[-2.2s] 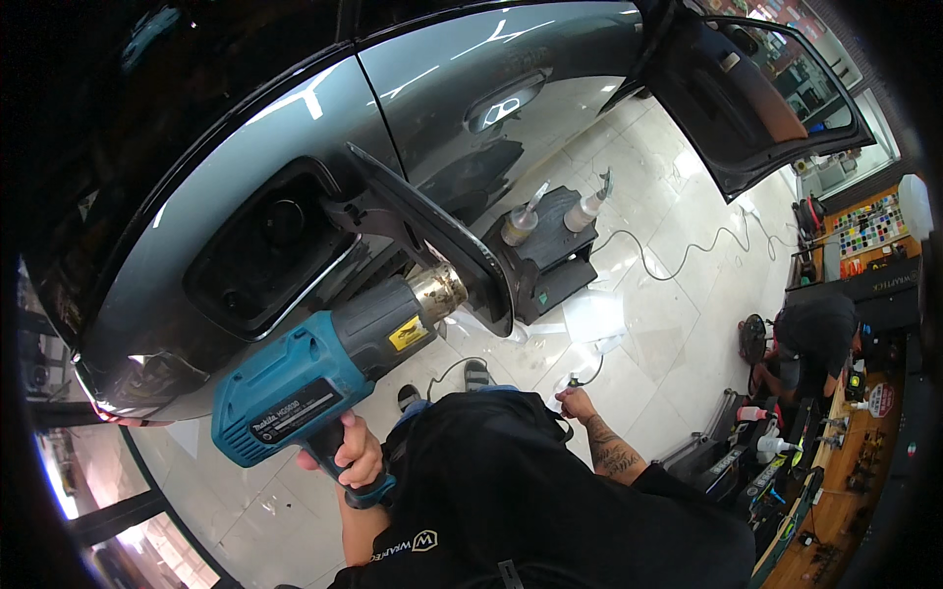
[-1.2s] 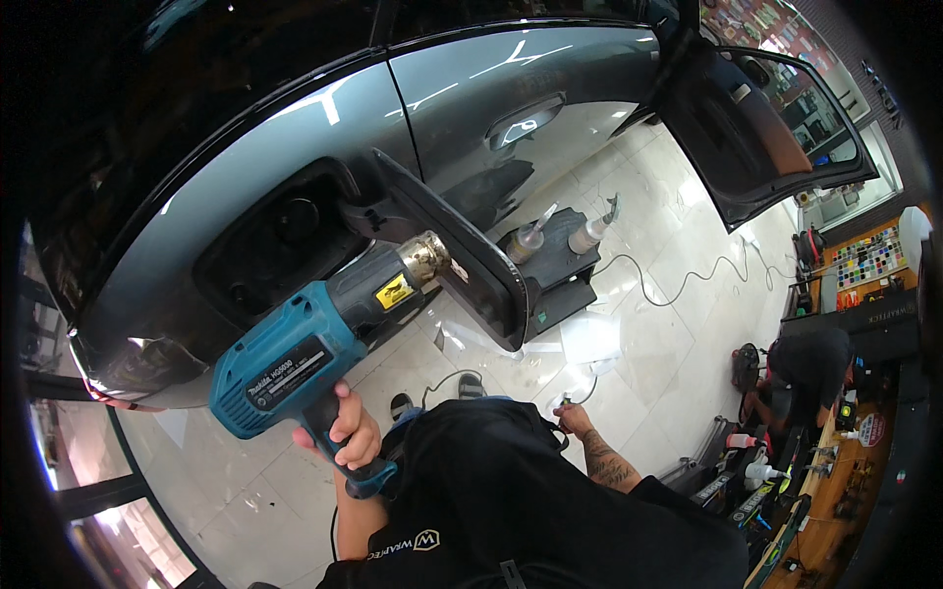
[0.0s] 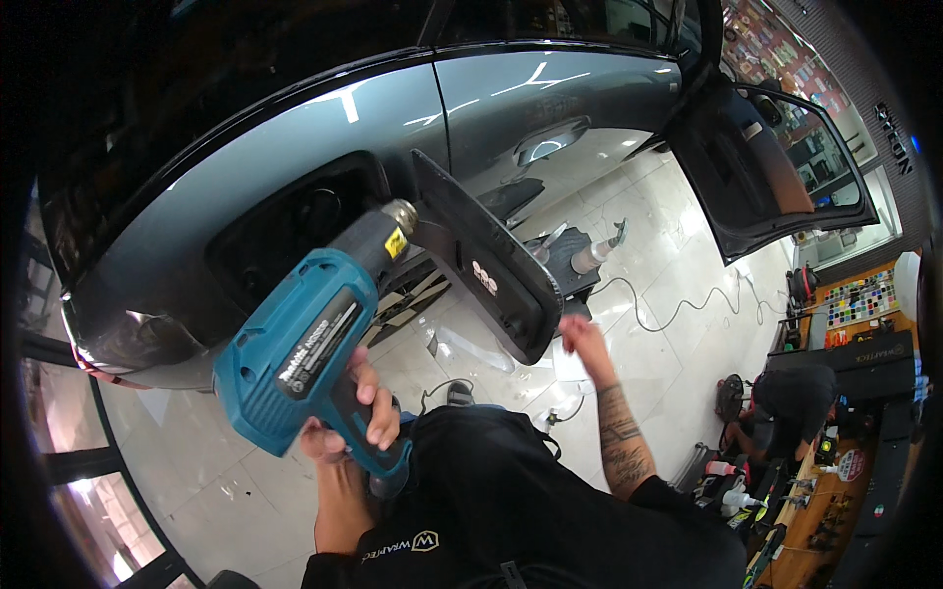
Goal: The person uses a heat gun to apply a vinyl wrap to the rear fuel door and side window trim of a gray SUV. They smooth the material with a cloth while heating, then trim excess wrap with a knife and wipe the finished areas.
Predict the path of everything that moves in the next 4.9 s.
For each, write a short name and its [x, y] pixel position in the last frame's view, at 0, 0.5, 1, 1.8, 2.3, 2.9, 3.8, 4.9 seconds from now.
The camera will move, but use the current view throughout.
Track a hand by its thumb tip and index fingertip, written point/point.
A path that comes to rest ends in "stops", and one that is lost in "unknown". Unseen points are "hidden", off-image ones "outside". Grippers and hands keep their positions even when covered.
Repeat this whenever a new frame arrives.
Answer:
teal Makita heat gun: [312, 327] [413, 315] [444, 299] [445, 292] [440, 280] [432, 281] stops
left hand: [342, 444]/[359, 341] [466, 318]/[442, 259] [475, 312]/[465, 256] [485, 319]/[479, 260] [492, 320]/[489, 258] [497, 330]/[487, 260] [505, 335]/[483, 253] [514, 343]/[474, 241]
right hand: [561, 325]/[559, 335] [490, 191]/[482, 208] [474, 202]/[499, 220] [475, 204]/[497, 209] [516, 241]/[532, 228] [547, 253]/[542, 279] [549, 265]/[537, 304] [546, 286]/[534, 320]

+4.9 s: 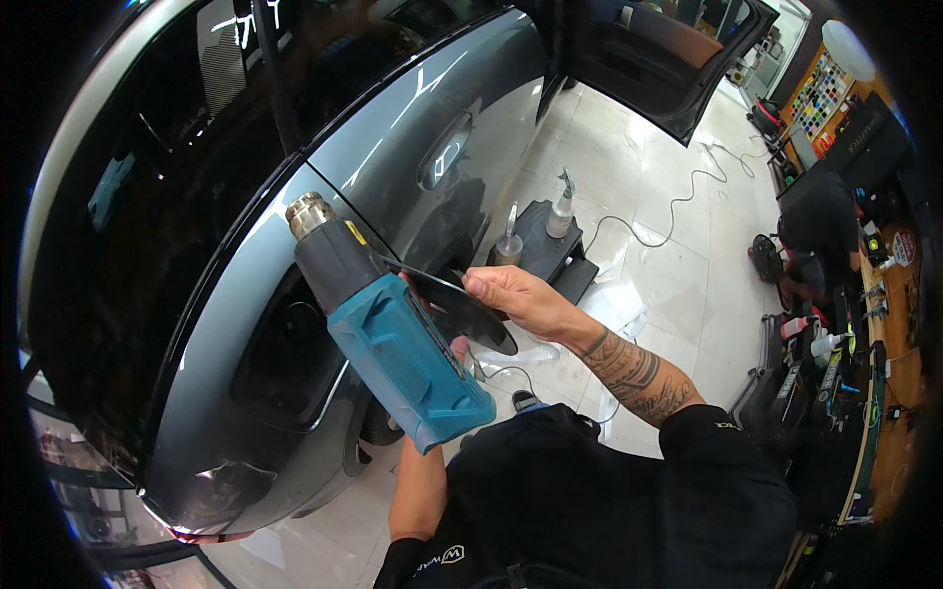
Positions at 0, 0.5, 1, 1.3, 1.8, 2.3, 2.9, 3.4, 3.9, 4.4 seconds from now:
teal Makita heat gun: [383, 327] [379, 328] [381, 327] [373, 329] [380, 393] [383, 437] [364, 397] [290, 373] [291, 361] [297, 357]
left hand: [478, 337]/[400, 277] [475, 337]/[399, 276] [473, 339]/[391, 279] [463, 340]/[382, 280] [449, 401]/[376, 342] [424, 461]/[411, 438] [392, 470]/[398, 428] [309, 438]/[329, 375] [308, 426]/[328, 364] [312, 424]/[331, 363]
right hand: [471, 277]/[488, 308] [469, 297]/[485, 302] [472, 309]/[495, 304] [470, 282]/[485, 286] [457, 271]/[481, 273] [392, 245]/[425, 250] [377, 193]/[400, 206] [469, 180]/[489, 206] [464, 180]/[483, 204] [478, 180]/[496, 205]

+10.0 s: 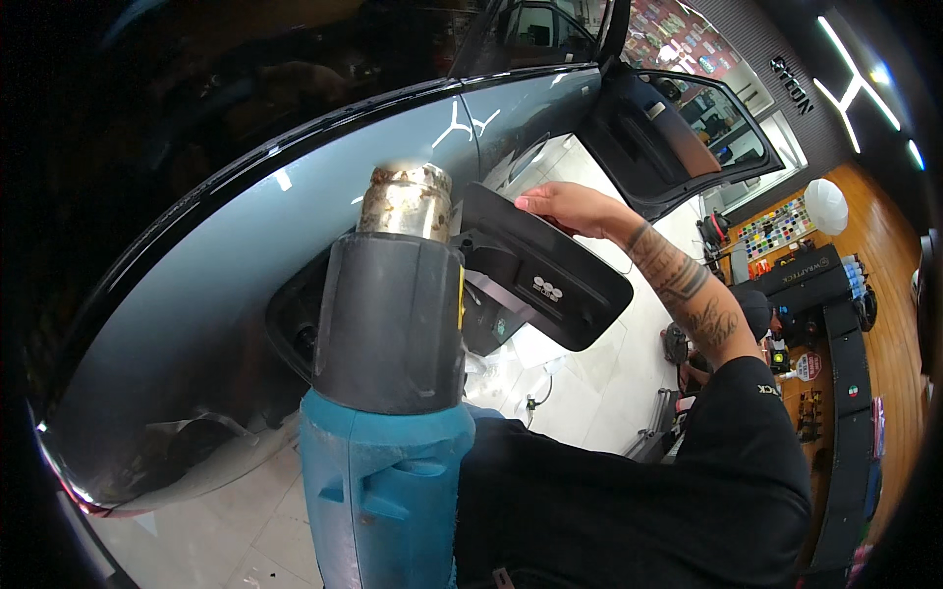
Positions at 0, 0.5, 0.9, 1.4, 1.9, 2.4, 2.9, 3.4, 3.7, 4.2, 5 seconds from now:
teal Makita heat gun: hidden hidden hidden [321, 462] [310, 497] [291, 537] [338, 517] [496, 459] [521, 435] [531, 436] [522, 412]
right hand: [519, 202]/[525, 221] [515, 208]/[528, 213] [487, 178]/[484, 189] [475, 188]/[468, 186] [484, 190]/[486, 187] [479, 207]/[455, 203] [573, 232]/[554, 240] [600, 364]/[578, 367] [571, 444]/[559, 448] [555, 473]/[547, 477] [545, 504]/[544, 512]

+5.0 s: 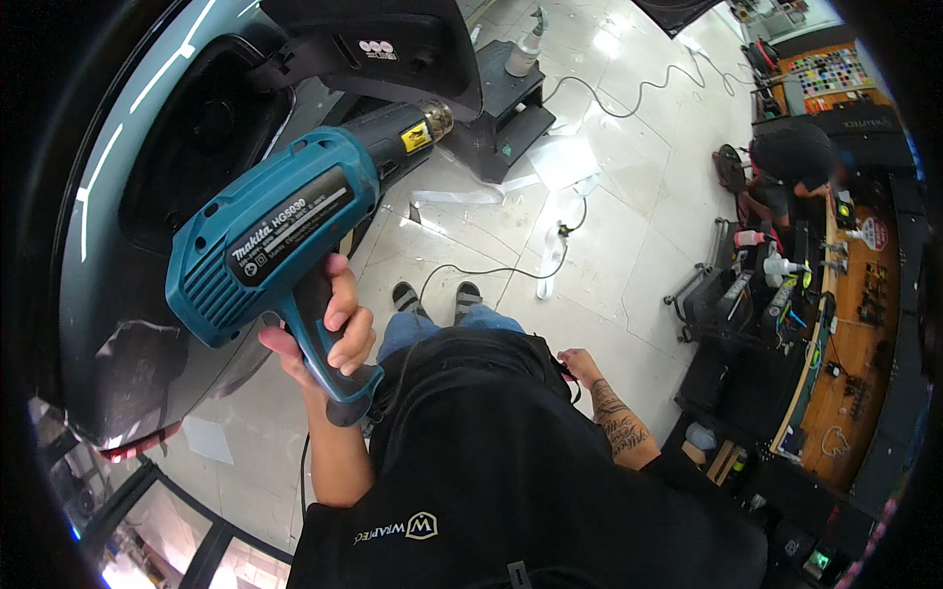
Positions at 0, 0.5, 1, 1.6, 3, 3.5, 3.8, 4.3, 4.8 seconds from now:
teal Makita heat gun: [299, 218] [286, 205] [312, 205] [318, 219] [233, 229] [321, 301] [315, 299] [305, 290] [302, 296]
left hand: [259, 340]/[339, 254] [232, 322]/[327, 237] [261, 308]/[345, 238] [266, 349]/[353, 253] [279, 400]/[290, 235] [290, 404]/[316, 311] [282, 390]/[316, 307] [279, 379]/[320, 304] [279, 377]/[326, 307]
right hand: [560, 351]/[559, 361] [541, 336]/[539, 344] [556, 311]/[554, 319] [558, 300]/[559, 310] [516, 150]/[505, 152] [492, 126]/[492, 121] [491, 121]/[504, 124] [486, 109]/[502, 115] [492, 104]/[499, 113]

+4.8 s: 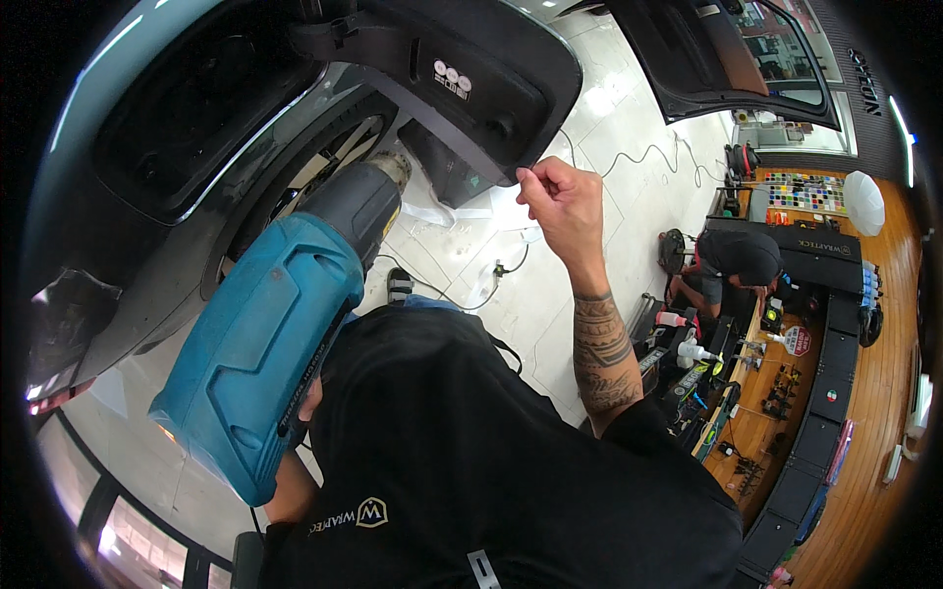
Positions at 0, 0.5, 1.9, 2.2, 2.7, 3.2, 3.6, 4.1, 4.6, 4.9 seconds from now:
teal Makita heat gun: [280, 312] [269, 311] [250, 308] [250, 295] [297, 276] [350, 324] [499, 318] [567, 314] [464, 338] [398, 321]
left hand: [248, 401]/[298, 327] [255, 427]/[293, 332] [218, 437]/[271, 334] [261, 448]/[285, 307] [251, 396]/[328, 305] [300, 401]/[379, 350] [431, 392]/[454, 329] [477, 322]/[488, 292] [324, 233]/[339, 236] [323, 228]/[339, 230]
right hand: [523, 177]/[523, 185] [558, 157]/[539, 166] [542, 108]/[538, 150] [547, 136]/[520, 158] [539, 216]/[529, 216] [532, 229]/[530, 237] [489, 355]/[477, 302] [495, 356]/[505, 316] [471, 438]/[486, 360] [415, 421]/[430, 344]

